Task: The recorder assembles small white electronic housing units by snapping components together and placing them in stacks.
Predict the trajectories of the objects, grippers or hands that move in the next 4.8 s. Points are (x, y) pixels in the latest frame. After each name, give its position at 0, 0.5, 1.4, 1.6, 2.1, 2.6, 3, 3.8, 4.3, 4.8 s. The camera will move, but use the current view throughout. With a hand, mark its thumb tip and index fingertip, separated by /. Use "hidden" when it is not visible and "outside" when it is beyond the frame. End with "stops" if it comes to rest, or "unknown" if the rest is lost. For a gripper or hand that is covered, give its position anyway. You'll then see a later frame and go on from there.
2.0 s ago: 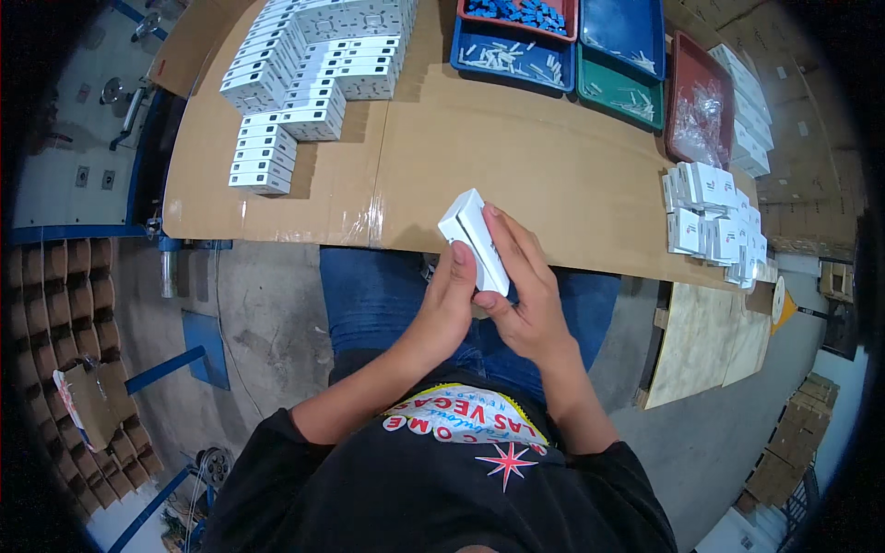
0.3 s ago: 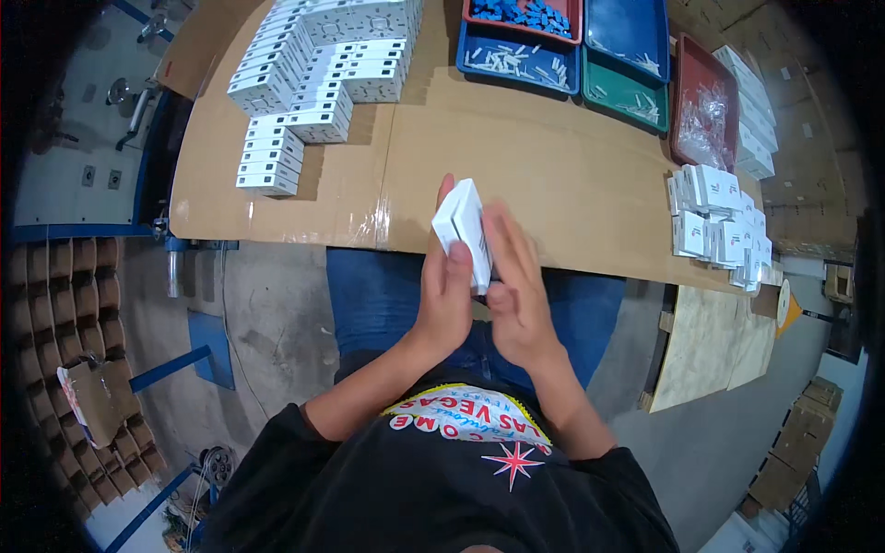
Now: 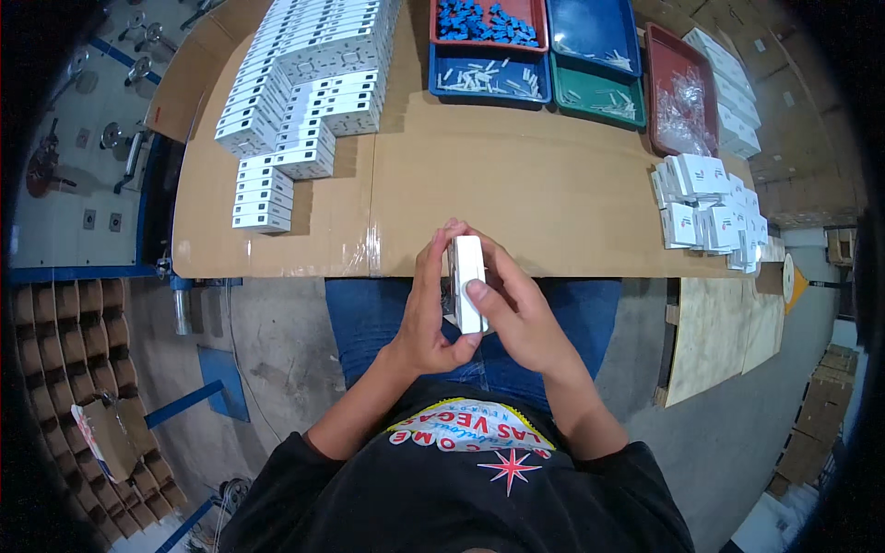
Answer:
white square housing base: (463, 283) (443, 295) (461, 257) (452, 263) (451, 262) (458, 275) (456, 280) (485, 287) (471, 282) (459, 277)
white square housing cover: (474, 283) (452, 293) (470, 255) (461, 261) (461, 260) (468, 276) (467, 283) hidden hidden (465, 275)
left hand: (483, 333)/(437, 228) (430, 337)/(446, 242) (454, 287)/(448, 206) (443, 292)/(442, 214) (435, 292)/(442, 223) (447, 315)/(432, 226) (444, 251)/(472, 225) (471, 258)/(497, 253) (475, 264)/(500, 259) (419, 236)/(477, 235)
right hand: (471, 284)/(468, 228) (448, 303)/(456, 240) (455, 300)/(462, 243) (450, 302)/(453, 249) (450, 300)/(451, 253) (458, 292)/(480, 221) (456, 321)/(476, 232) (491, 262)/(493, 265) (484, 263)/(494, 269) (481, 306)/(493, 230)

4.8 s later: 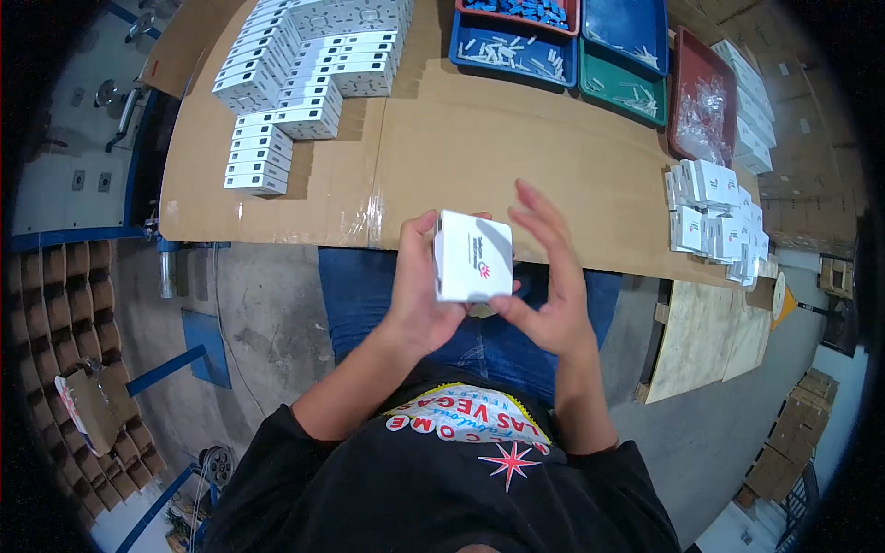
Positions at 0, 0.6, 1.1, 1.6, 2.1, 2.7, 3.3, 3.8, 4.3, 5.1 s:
white square housing cover: (474, 257) (491, 252) (493, 256) (492, 260) (486, 251) (478, 246) (476, 249) (491, 268) (487, 271) (478, 250)
left hand: (428, 211)/(490, 215) (445, 213)/(506, 237) (461, 217)/(509, 241) (462, 220)/(512, 239) (468, 234)/(468, 200) (459, 255)/(460, 197) (454, 273)/(452, 196) (470, 305)/(474, 201) (466, 261)/(490, 225) (428, 203)/(499, 219)
right hand: (491, 293)/(513, 213) (483, 302)/(494, 241) (481, 297)/(481, 233) (495, 286)/(485, 234) (492, 291)/(510, 210) (472, 299)/(478, 224) (472, 298)/(474, 231) (476, 297)/(500, 224) (464, 314)/(492, 251) (491, 322)/(483, 258)

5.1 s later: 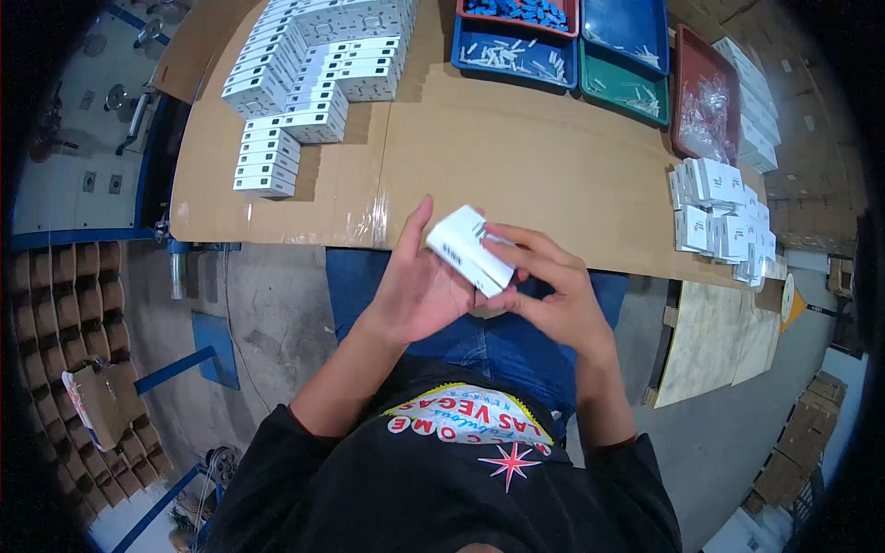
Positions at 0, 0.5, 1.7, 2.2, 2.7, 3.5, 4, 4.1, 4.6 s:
white square housing base: (463, 256) (477, 261) (472, 259) (475, 243) (484, 254) (482, 252) (469, 251) (463, 258) (479, 261)
white square housing cover: (478, 249) (491, 258) (482, 252) (492, 240) (504, 252) (504, 246) (485, 252) (486, 261) (502, 268)
left hand: (429, 203)/(499, 219) (457, 221)/(502, 224) (447, 206)/(500, 220) (448, 207)/(497, 207) (467, 215)/(513, 224) (469, 227)/(501, 219) (492, 306)/(460, 198) (485, 323)/(448, 199) (495, 315)/(458, 212)
right hand: (491, 320)/(482, 256) (465, 317)/(476, 226) (473, 304)/(483, 221) (474, 288)/(493, 207) (487, 301)/(492, 215) (500, 298)/(515, 205) (470, 308)/(484, 222) (464, 316)/(475, 227) (491, 297)/(493, 228)

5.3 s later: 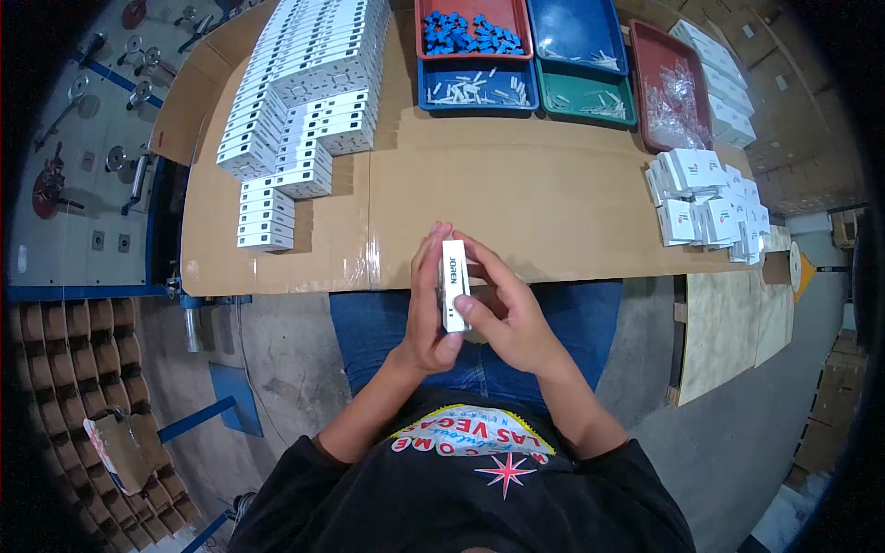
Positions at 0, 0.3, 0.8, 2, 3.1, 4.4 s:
white square housing cover: (463, 285) (469, 280) (468, 282) (467, 282) (460, 282) (543, 235)
left hand: (466, 333)/(432, 237) (461, 279)/(452, 232) (473, 302)/(451, 230) (470, 287)/(455, 248) (413, 293)/(459, 234) (469, 269)/(463, 242)
right hand: (452, 307)/(457, 240) (462, 316)/(464, 243) (472, 323)/(464, 254) (472, 301)/(462, 250) (460, 330)/(472, 240) (533, 248)/(539, 239)

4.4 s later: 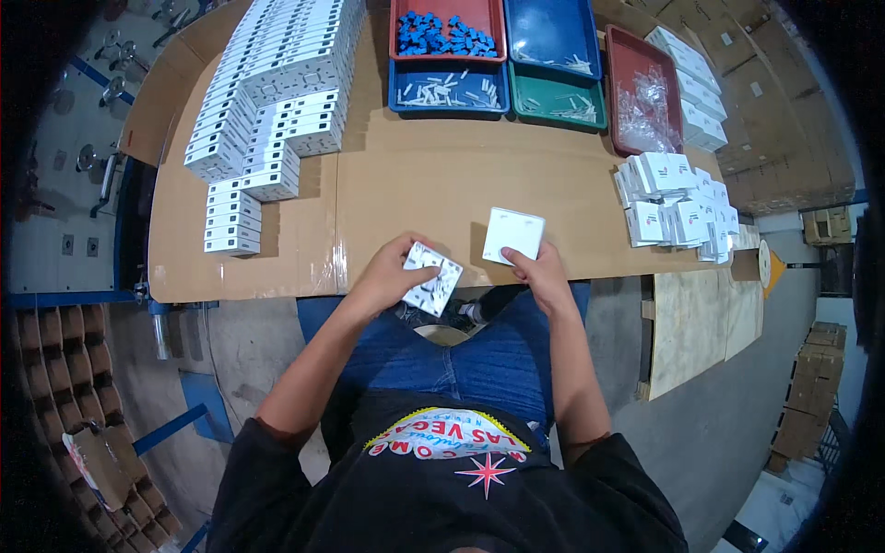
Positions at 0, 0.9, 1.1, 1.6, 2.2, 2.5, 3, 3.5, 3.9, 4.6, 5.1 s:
white square housing base: (431, 278) (453, 217) stops
white square housing cover: (513, 238) (522, 217) stops
small clear plastic bag: hidden hidden hidden hidden hidden (637, 113) (649, 118) (515, 234) (504, 239) (500, 248) (499, 245)
left hand: (439, 272)/(432, 246) (452, 251)/(423, 193) (446, 252)/(411, 191) (431, 244)/(409, 197) (432, 246)/(409, 199) (435, 246)/(412, 200) (429, 236)/(410, 198) (511, 229)/(505, 222) (483, 233)/(469, 222) (498, 255)/(492, 247) (493, 254)/(485, 250)
right hand: (502, 251)/(508, 241) (506, 244)/(524, 219) (519, 233)/(535, 216) (655, 118)/(655, 121) (634, 119)/(635, 118) (631, 117)/(634, 118) (651, 127)/(649, 110) (538, 236)/(538, 214) (515, 250)/(513, 247) (510, 251)/(503, 248) (510, 248)/(512, 244)

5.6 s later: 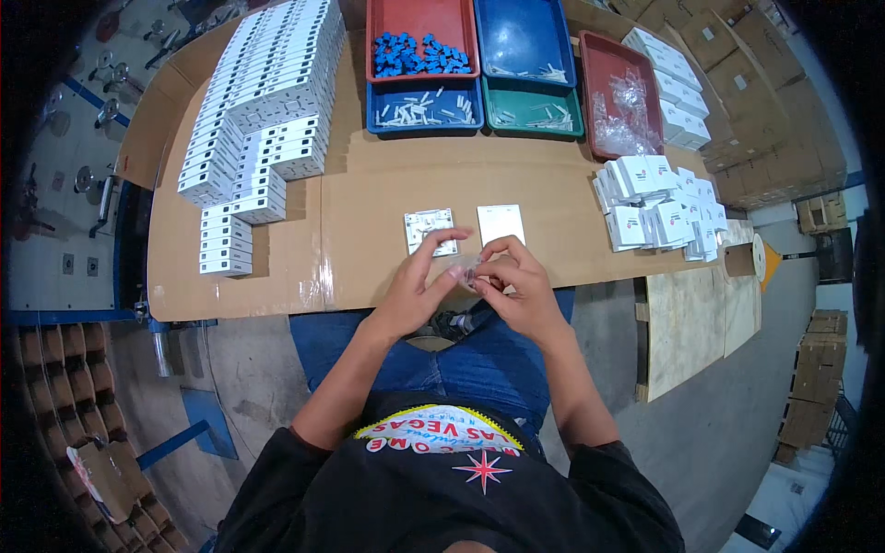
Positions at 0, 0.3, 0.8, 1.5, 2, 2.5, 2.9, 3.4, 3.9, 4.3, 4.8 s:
small clear plastic bag: (467, 274) (465, 275) (464, 274) (449, 277) (400, 246) (393, 248) (409, 242) (415, 244) (412, 239) (418, 229) (428, 234)
small white plastic tube: hidden hidden hidden hidden hidden (544, 122) (458, 201) (427, 240) (415, 236) hidden hidden
left hand: (456, 264)/(457, 247) (466, 272)/(467, 267) (460, 262)/(462, 273) (462, 283)/(463, 271) (415, 253)/(402, 230) (412, 253)/(397, 234) (422, 248)/(406, 223) (424, 252)/(415, 225) (421, 248)/(413, 223) (419, 249)/(403, 223) (421, 246)/(404, 222)
right hand: (478, 285)/(473, 275) (474, 287)/(471, 276) (476, 288)/(474, 281) (477, 285)/(474, 275) (551, 123)/(555, 118) (550, 114)/(551, 114) (471, 198)/(468, 190) (428, 243)/(431, 236) (420, 236)/(423, 235) (427, 212)/(430, 217) (453, 226)/(458, 219)

